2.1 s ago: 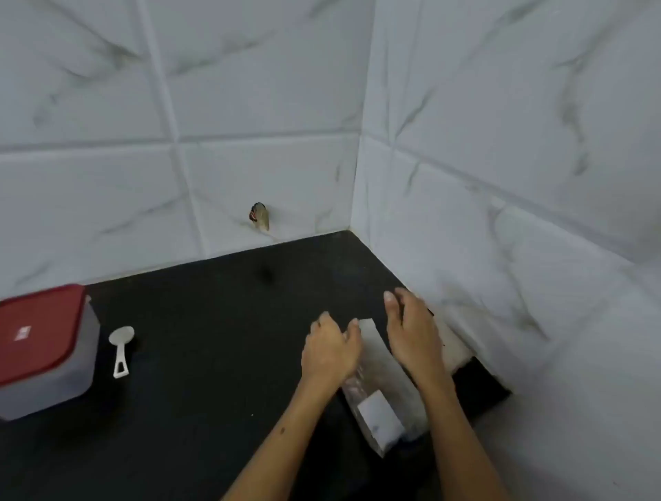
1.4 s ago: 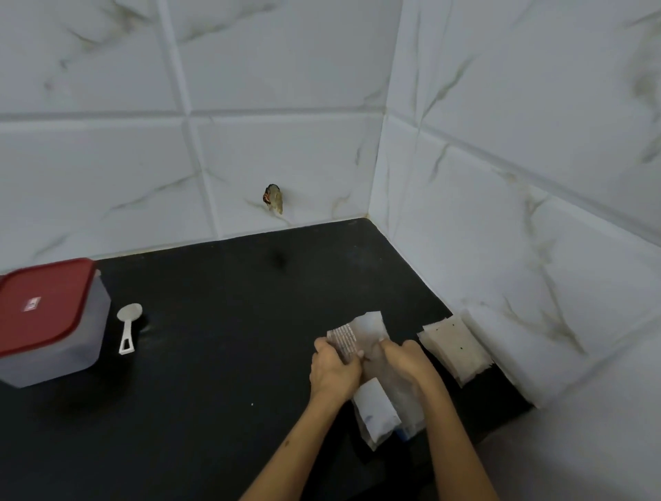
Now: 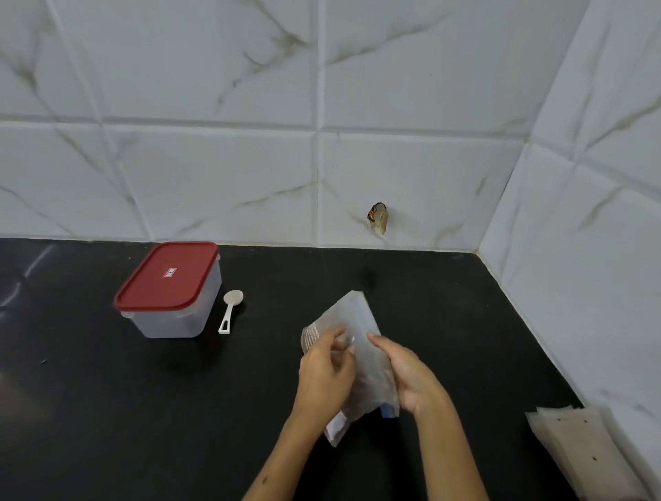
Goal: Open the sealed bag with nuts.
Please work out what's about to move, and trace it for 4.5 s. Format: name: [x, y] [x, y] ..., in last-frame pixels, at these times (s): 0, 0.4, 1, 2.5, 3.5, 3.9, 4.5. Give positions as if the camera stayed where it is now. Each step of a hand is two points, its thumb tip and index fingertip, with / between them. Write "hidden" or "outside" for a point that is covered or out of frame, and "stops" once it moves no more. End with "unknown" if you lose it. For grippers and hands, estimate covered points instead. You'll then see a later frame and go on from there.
clear zip bag of nuts with blue seal: [356, 367] [353, 366] [331, 360] [299, 358] [298, 360] [299, 361] [293, 341]
left hand: [348, 345]/[344, 323] [343, 320]/[341, 302] [320, 303]/[338, 304] [305, 288]/[302, 306] [299, 311]/[296, 309] [318, 318]/[300, 312] [297, 301]/[291, 282]
right hand: [362, 337]/[359, 349] [347, 320]/[341, 329] [337, 298]/[327, 297] [313, 295]/[303, 299] [325, 313]/[325, 294] [321, 323]/[320, 303] [336, 306]/[344, 286]

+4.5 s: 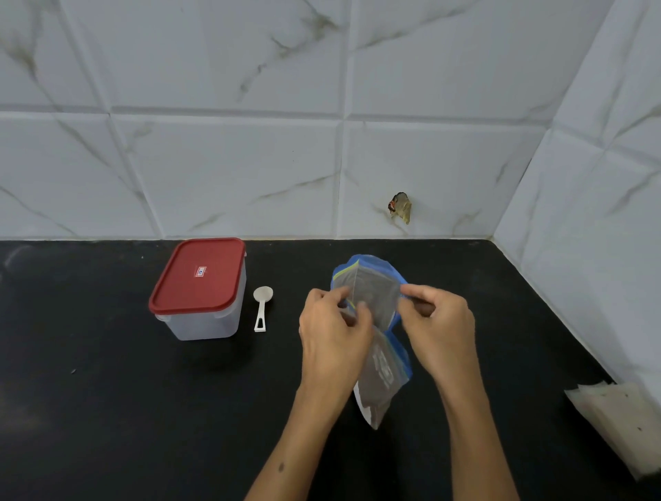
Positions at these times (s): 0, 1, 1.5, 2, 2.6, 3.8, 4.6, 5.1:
left hand: [361, 297]/[349, 278] [362, 309]/[341, 280] [366, 317]/[353, 316] [379, 262]/[375, 269] [358, 283]/[367, 287] [361, 309]/[372, 308] [394, 346]/[376, 355] [395, 368]/[397, 357]
right hand: [400, 300]/[403, 280] [401, 319]/[412, 281] [397, 330]/[425, 279] [382, 262]/[378, 268] [375, 274]/[370, 284] [418, 295]/[405, 301] [390, 361]/[398, 375] [421, 358]/[415, 345]

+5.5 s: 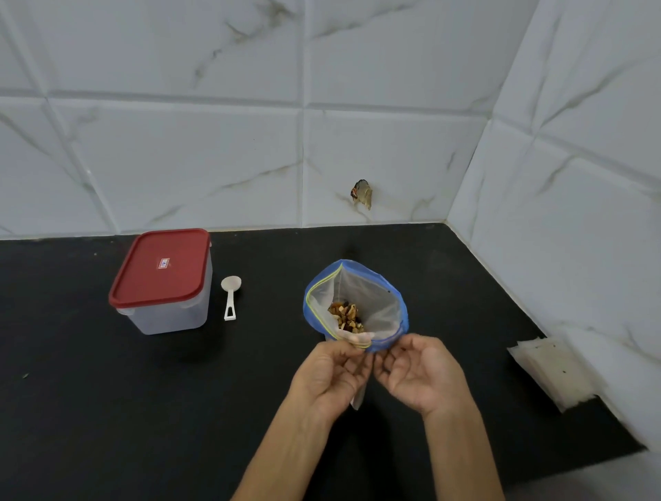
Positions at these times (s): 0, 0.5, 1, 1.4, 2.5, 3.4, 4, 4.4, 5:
clear zip bag of nuts with blue seal: [354, 320] [357, 331] [360, 334] [360, 336] [354, 330] [355, 332] [366, 334] [370, 339] [368, 339]
left hand: [366, 356]/[366, 336] [346, 383]/[358, 365] [326, 304]/[337, 309] [328, 281]/[327, 296] [337, 276]/[330, 273] [343, 269]/[318, 257] [345, 320]/[334, 311] [349, 302]/[313, 292] [347, 277]/[351, 288]
right hand: [387, 339]/[371, 327] [395, 329]/[381, 329] [411, 305]/[394, 321] [406, 288]/[409, 294] [365, 260]/[362, 278] [364, 266]/[369, 253] [400, 320]/[408, 309] [395, 298]/[420, 289] [371, 269]/[365, 284]

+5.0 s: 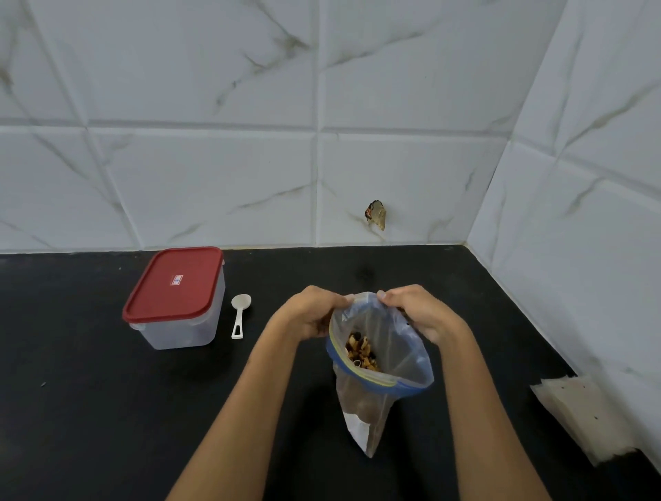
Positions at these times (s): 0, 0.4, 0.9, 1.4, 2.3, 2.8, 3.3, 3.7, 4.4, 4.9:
clear zip bag of nuts with blue seal: [373, 368] [371, 370] [378, 370] [380, 353] [377, 347] [373, 366] [370, 370] [377, 368] [356, 343] [361, 342]
left hand: [352, 301]/[357, 312] [343, 317]/[353, 316] [359, 318]/[331, 336] [359, 343]/[362, 334] [376, 368]/[378, 363] [349, 400]/[365, 378] [335, 352]/[344, 358] [344, 331]/[344, 323] [333, 313]/[330, 307] [341, 290]/[347, 300]
right hand: [378, 294]/[372, 309] [369, 303]/[365, 317] [409, 347]/[422, 365] [409, 341]/[395, 330] [397, 370]/[391, 359] [394, 404]/[382, 378] [402, 360]/[390, 366] [413, 344]/[412, 336] [369, 320]/[381, 302] [360, 284]/[356, 299]

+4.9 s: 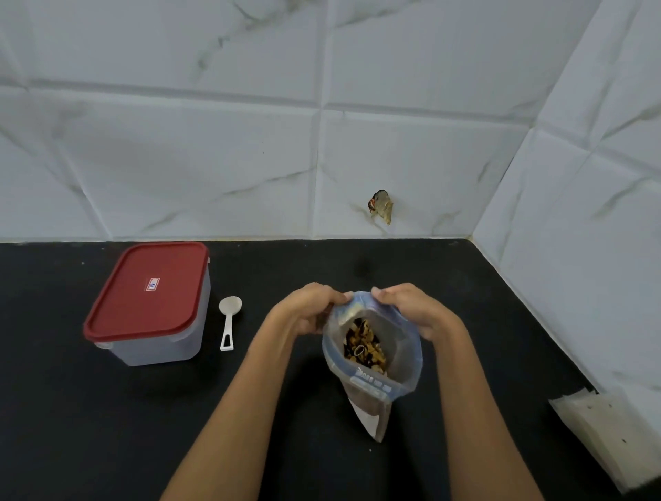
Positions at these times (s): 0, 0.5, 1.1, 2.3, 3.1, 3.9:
clear zip bag of nuts with blue seal: [372, 358] [371, 362] [374, 368] [380, 370] [386, 384] [389, 364]
left hand: [350, 298]/[356, 308] [352, 293]/[339, 306] [360, 358]/[348, 364] [346, 353]/[357, 356] [351, 342]/[353, 349] [368, 297]/[364, 314]
right hand: [371, 291]/[367, 308] [376, 292]/[385, 299] [395, 370]/[396, 379] [408, 357]/[397, 360] [422, 334]/[414, 342] [397, 306]/[394, 324]

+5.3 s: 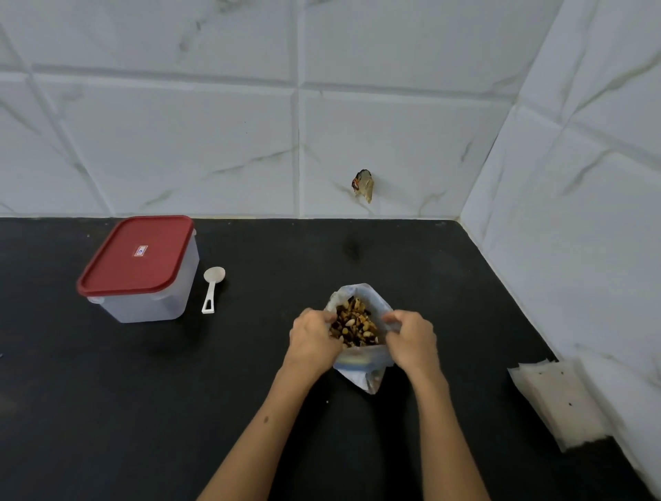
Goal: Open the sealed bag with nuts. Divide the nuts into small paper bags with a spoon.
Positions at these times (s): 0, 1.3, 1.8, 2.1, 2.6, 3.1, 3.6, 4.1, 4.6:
clear zip bag of nuts with blue seal: [360, 337] [397, 325] [406, 334] [404, 338] [413, 337] [411, 336] [398, 334] stops
small white plastic spoon: [212, 287] [212, 287] [212, 287] [212, 287] [212, 287] [212, 287] [212, 287] [211, 282] [239, 280]
left hand: [331, 335]/[336, 314] [393, 342]/[376, 302] [400, 353]/[382, 324] [399, 337]/[377, 331] [397, 312]/[391, 306] [395, 321]/[395, 293] [229, 260]/[236, 264] [199, 276]/[203, 274] [217, 272]/[227, 268]
right hand: [393, 330]/[383, 314] [408, 350]/[421, 307] [410, 361]/[425, 334] [414, 346]/[425, 333] [434, 346]/[438, 347] [437, 354]/[431, 343] [314, 280]/[314, 267] [210, 286]/[213, 289] [229, 286]/[236, 282]

